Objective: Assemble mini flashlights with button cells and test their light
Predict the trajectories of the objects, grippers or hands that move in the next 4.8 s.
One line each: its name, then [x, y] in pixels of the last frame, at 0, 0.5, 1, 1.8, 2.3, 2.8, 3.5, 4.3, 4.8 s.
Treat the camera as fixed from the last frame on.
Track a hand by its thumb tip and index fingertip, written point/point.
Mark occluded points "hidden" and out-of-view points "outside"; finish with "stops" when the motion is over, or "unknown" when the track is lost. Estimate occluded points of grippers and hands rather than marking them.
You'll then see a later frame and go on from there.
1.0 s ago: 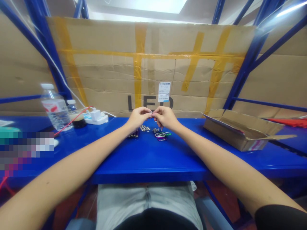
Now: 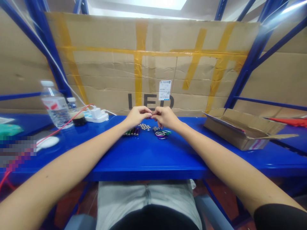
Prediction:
silver carabiner clip: [153, 114] [152, 114] [153, 116] [162, 128] [159, 131] stops
left hand: [152, 115]/[152, 114] [151, 115]/[151, 115] [153, 116]/[152, 115] [152, 127]/[152, 126] [152, 128]/[155, 131] [154, 127]/[155, 127] [152, 130]/[154, 131] [135, 116]/[133, 118] [128, 123]/[127, 123]
right hand: [152, 117]/[155, 118] [154, 118]/[154, 119] [152, 118]/[155, 118] [162, 130]/[164, 128] [163, 132]/[162, 132] [162, 134]/[163, 130] [160, 130]/[164, 128] [165, 123]/[169, 124] [166, 127]/[169, 127]

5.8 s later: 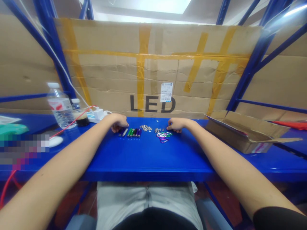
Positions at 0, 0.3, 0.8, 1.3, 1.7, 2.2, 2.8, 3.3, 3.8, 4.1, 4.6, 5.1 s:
purple mini flashlight: [121, 132] [123, 132] [123, 130] [150, 117] [158, 117] [154, 125] [153, 126] [155, 124] [157, 121] [157, 119] stops
left hand: [130, 127]/[124, 129] [129, 131]/[127, 132] [128, 126]/[127, 128] [151, 113]/[147, 114] [144, 120]/[144, 121] [139, 127]/[139, 127] [134, 126]/[136, 126] [152, 120]/[153, 120] [153, 121]/[155, 118] [155, 119]/[157, 118] stops
right hand: [166, 130]/[170, 129] [167, 129]/[170, 129] [167, 130]/[170, 130] [152, 120]/[152, 118] [157, 116]/[159, 119] [150, 129]/[149, 129] [151, 131]/[151, 131] [154, 128]/[155, 128] [155, 126]/[153, 125] [157, 123]/[155, 121] [157, 121]/[159, 120] [157, 121]/[160, 119]

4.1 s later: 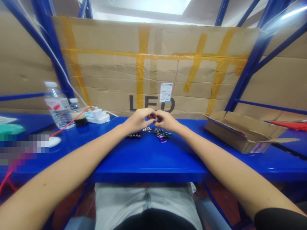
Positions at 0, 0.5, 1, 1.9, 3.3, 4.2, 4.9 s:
purple mini flashlight: [156, 119] [156, 118] [156, 117] [155, 115] [156, 112] [156, 113] [152, 130]
left hand: [154, 119]/[156, 118] [154, 120]/[157, 120] [154, 119]/[157, 120] [154, 118]/[156, 117] [153, 112]/[160, 108] [157, 117]/[157, 112] [145, 111]/[147, 112]
right hand: [157, 123]/[154, 121] [156, 121]/[159, 120] [157, 121]/[159, 119] [158, 113]/[155, 115] [153, 116]/[160, 113] [154, 116]/[155, 113] [154, 133]/[151, 131]

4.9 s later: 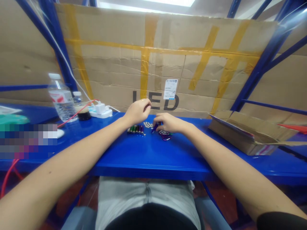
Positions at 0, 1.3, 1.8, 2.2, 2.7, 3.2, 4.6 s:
purple mini flashlight: [155, 127] [158, 117] [159, 116] [160, 115] [153, 127] [154, 129] [159, 119]
left hand: [149, 107]/[151, 108] [155, 118]/[157, 117] [155, 119]/[158, 116] [157, 120]/[160, 118] [144, 116]/[146, 117] [141, 121]/[143, 122] [155, 120]/[159, 118]
right hand: [157, 130]/[154, 128] [159, 121]/[158, 120] [160, 120]/[157, 117] [160, 119]/[159, 118] [154, 132]/[153, 128] [155, 134]/[151, 134] [160, 125]/[158, 123]

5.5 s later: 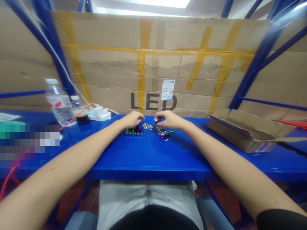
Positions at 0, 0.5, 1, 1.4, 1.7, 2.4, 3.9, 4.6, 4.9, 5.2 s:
purple mini flashlight: [157, 120] [157, 120] [155, 123] [156, 120] [156, 121] [152, 116] [153, 115] stops
left hand: [142, 119]/[146, 120] [139, 124]/[138, 124] [137, 122]/[138, 123] [151, 119]/[155, 119] [152, 120]/[156, 119] [152, 113]/[151, 112] [153, 117]/[154, 118] [154, 115]/[154, 119] [154, 116]/[157, 117] [154, 116]/[157, 117]
right hand: [158, 125]/[156, 123] [157, 126]/[156, 123] [154, 130]/[153, 127] [157, 127]/[156, 125] [156, 127]/[156, 124] [156, 122]/[155, 119] [155, 115]/[158, 118] [156, 115]/[159, 116] [155, 114]/[161, 116] [157, 116]/[163, 116]

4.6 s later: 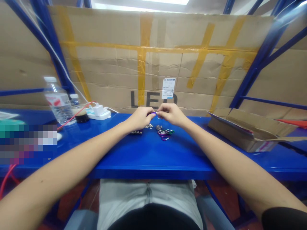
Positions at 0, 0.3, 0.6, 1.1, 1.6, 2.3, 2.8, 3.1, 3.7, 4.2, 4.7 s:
purple mini flashlight: [153, 114] [155, 112] [155, 114] [155, 113] [153, 112] [154, 111] [154, 115] [154, 115] [150, 114] [149, 112] [145, 118]
purple carabiner clip: [165, 137] [165, 137] [165, 137] [165, 137] [165, 137] [165, 137] [165, 137] [165, 137] [165, 137] [158, 134] [154, 122]
left hand: [154, 114]/[154, 118] [155, 114]/[157, 115] [154, 115]/[157, 116] [155, 114]/[157, 115] [156, 112]/[157, 114] [155, 112]/[156, 112] [157, 115]/[156, 116] [156, 116]/[156, 117] [150, 114]/[152, 115] [150, 112]/[152, 114] [145, 118]/[146, 118]
right hand: [157, 114]/[159, 115] [156, 113]/[161, 115] [157, 115]/[163, 115] [157, 115]/[162, 114] [158, 112]/[160, 111] [157, 110]/[158, 114] [158, 116]/[160, 121] [158, 115]/[161, 121] [169, 139]/[167, 138] [160, 135]/[160, 137] [154, 124]/[151, 124]

